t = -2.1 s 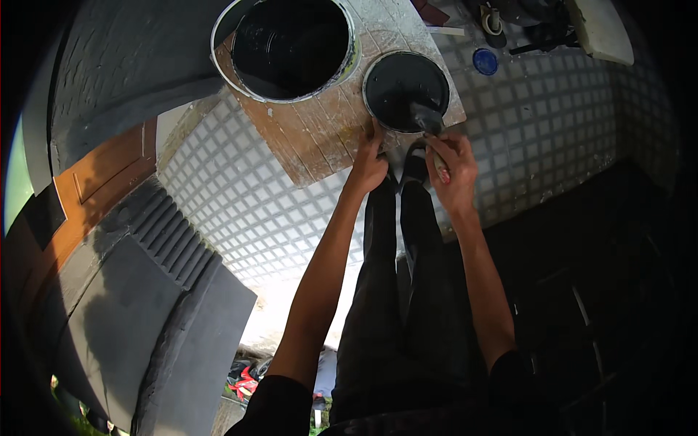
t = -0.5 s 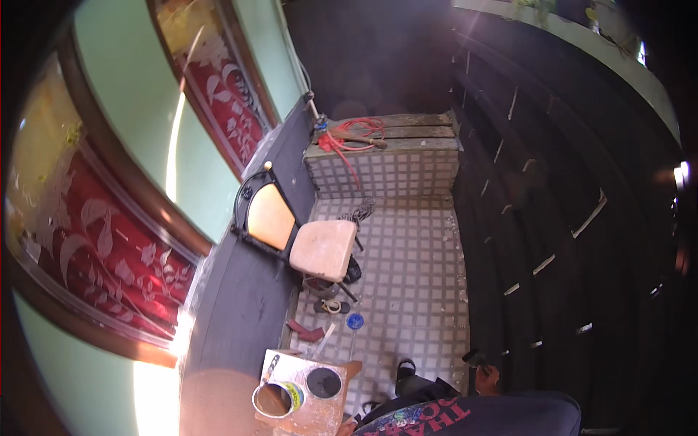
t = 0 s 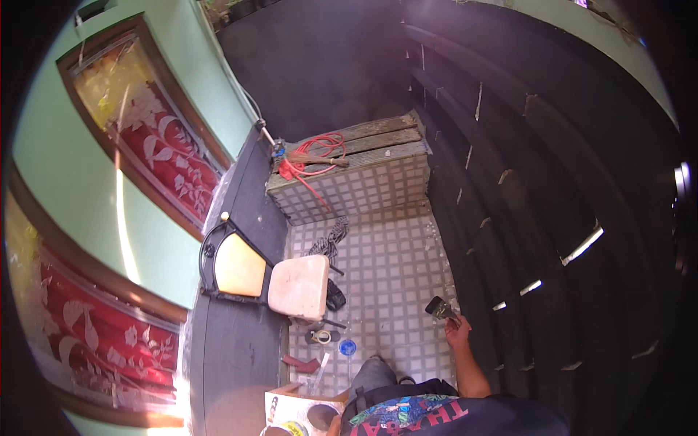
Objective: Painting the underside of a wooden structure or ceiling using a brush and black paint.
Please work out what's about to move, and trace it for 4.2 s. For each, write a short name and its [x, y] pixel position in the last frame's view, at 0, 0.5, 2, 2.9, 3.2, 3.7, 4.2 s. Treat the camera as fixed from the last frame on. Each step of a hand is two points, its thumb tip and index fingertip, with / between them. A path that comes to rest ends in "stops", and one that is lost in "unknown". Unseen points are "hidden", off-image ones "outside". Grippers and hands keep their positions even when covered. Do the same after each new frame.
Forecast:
paint-stained flat paintbrush: [444, 312] [461, 280] [393, 88] [402, 71] [410, 68] [413, 68] [407, 63]
left hand: [342, 396]/[338, 397] [340, 331]/[339, 335] [391, 93]/[392, 86] [403, 71]/[402, 71] [409, 67]/[410, 67] [414, 68]/[416, 68] [409, 64]/[409, 63]
right hand: [460, 314]/[455, 315] [477, 284]/[469, 284] [387, 91]/[391, 88] [424, 78]/[424, 75] [431, 73]/[430, 71] stops

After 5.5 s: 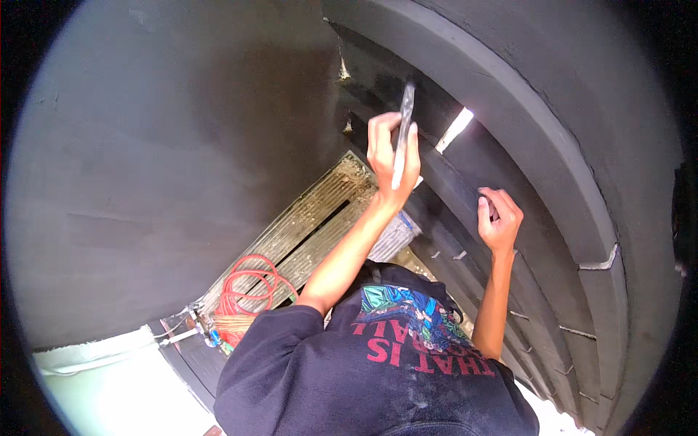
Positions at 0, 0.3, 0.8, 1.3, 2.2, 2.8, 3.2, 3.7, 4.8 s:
paint-stained flat paintbrush: [405, 122] [444, 167] [457, 159] [454, 152] [456, 176] [533, 292] [475, 198] [513, 253] [417, 149]
left hand: [416, 133]/[408, 127] [444, 170]/[439, 162] [459, 164]/[451, 155] [459, 159]/[448, 148] [468, 183]/[455, 171] [529, 299]/[533, 291] [480, 206]/[479, 186] [513, 257]/[514, 244] [438, 159]/[431, 147]
right hand: [485, 199]/[483, 192] [483, 199]/[482, 190] [483, 198]/[482, 189] [484, 197]/[483, 189] [449, 283]/[448, 274] [465, 326]/[463, 316] [463, 330]/[463, 320] [462, 340]/[463, 332] [459, 330]/[460, 322]

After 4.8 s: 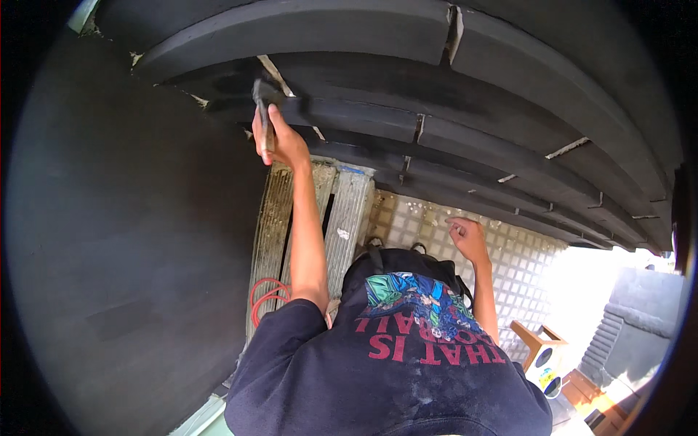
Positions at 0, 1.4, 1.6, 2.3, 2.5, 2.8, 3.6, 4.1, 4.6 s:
paint-stained flat paintbrush: [264, 111] [457, 160] [479, 160] [332, 118] [363, 118] [528, 161] [361, 108] [469, 131] [476, 140]
left hand: [283, 105]/[276, 101] [370, 176]/[385, 148] [328, 134]/[355, 124] [336, 257]/[349, 257] [332, 258]/[347, 260] [318, 179]/[343, 176] [332, 107]/[350, 107] [329, 105]/[347, 104] [333, 141]/[328, 109]
right hand: [452, 231]/[448, 222] [450, 188]/[451, 171] [472, 186]/[481, 169] [333, 141]/[347, 120] [357, 142]/[370, 124] [509, 178]/[521, 166] [355, 137]/[372, 114] [465, 154]/[478, 138] [452, 157]/[470, 145]

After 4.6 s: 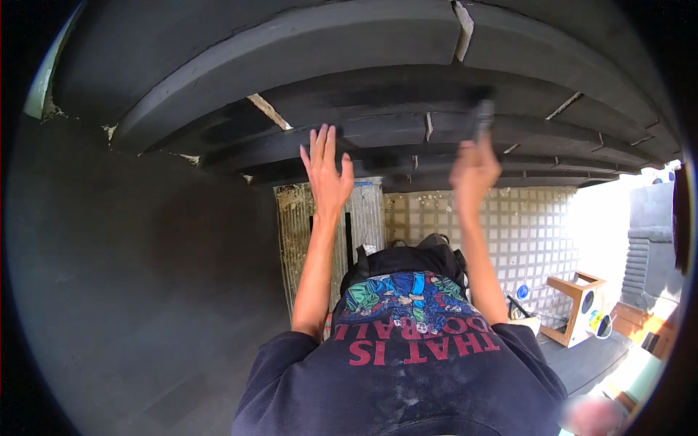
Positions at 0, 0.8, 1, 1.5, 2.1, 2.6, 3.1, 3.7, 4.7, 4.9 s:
paint-stained flat paintbrush: [483, 122] [538, 143] [456, 138] [472, 133] [447, 128] [450, 119] [506, 127] [536, 145] [444, 116] [412, 120]
left hand: [344, 161]/[330, 130] [352, 171]/[326, 132] [353, 172]/[327, 133] [350, 171]/[324, 132] [350, 170]/[326, 130] [348, 173]/[327, 131] [340, 176]/[325, 133] [344, 176]/[324, 133] stops
right hand: [466, 145]/[478, 128] [530, 158]/[528, 155] [456, 155]/[455, 154] [489, 149]/[484, 142] [440, 154]/[446, 135] [455, 143]/[458, 123] [506, 159]/[514, 141] [539, 164]/[541, 148] [421, 140]/[440, 125] [394, 148]/[413, 129]

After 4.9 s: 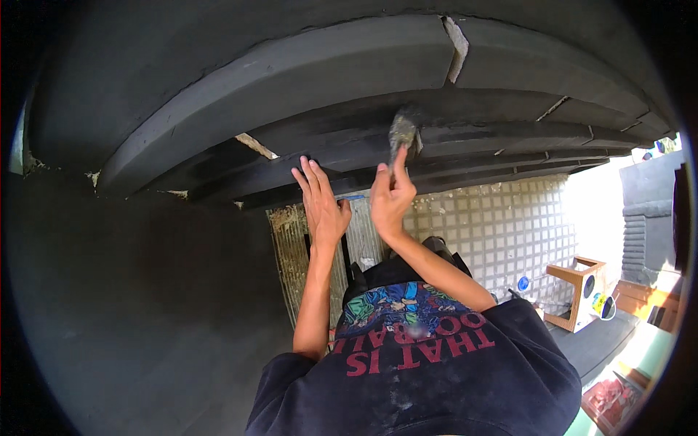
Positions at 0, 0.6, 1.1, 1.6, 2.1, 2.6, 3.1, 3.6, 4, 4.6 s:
paint-stained flat paintbrush: [400, 137] [381, 152] [460, 134] [404, 148] [433, 166] [340, 169] [338, 145] [342, 147] [333, 147] [417, 147]
left hand: [340, 201]/[311, 162] [336, 198]/[311, 160] [334, 200]/[312, 160] [327, 203]/[306, 162] [315, 209]/[292, 171] [318, 207]/[294, 170] stops
right hand: [384, 168]/[402, 146] [395, 182]/[385, 158] [469, 163]/[463, 140] [400, 177]/[410, 153] [423, 194]/[423, 178] [350, 193]/[350, 168] [349, 171]/[347, 145] [341, 174]/[346, 148] [333, 176]/[338, 146] [407, 181]/[420, 152]

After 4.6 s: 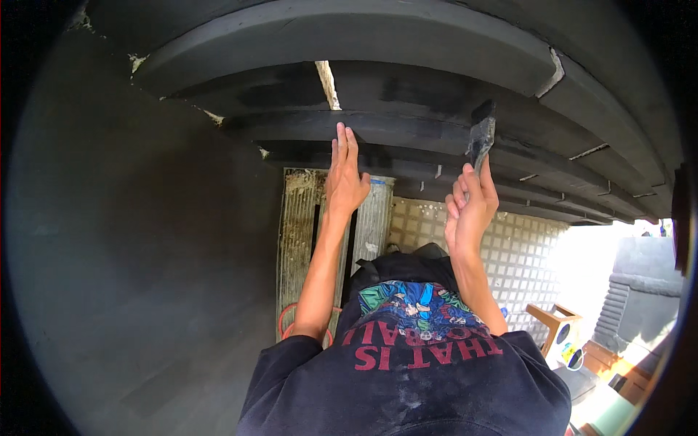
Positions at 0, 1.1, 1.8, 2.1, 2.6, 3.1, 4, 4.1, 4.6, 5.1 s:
paint-stained flat paintbrush: [481, 142] [410, 118] [449, 120] [373, 111] [557, 165] [563, 167] [543, 158] [535, 154] [542, 154] [571, 173]
left hand: [360, 174]/[348, 130] [366, 175]/[348, 130] [364, 176]/[348, 130] [368, 170]/[347, 128] [359, 174]/[343, 130] [362, 172]/[342, 127] [367, 173]/[338, 129] stops
right hand: [466, 168]/[479, 148] [404, 147]/[409, 123] [432, 145]/[452, 127] [384, 142]/[390, 117] [544, 178]/[547, 165] [555, 179]/[560, 171] [536, 179]/[538, 166] [529, 175]/[531, 161] [547, 177]/[542, 160] [568, 190]/[566, 176]

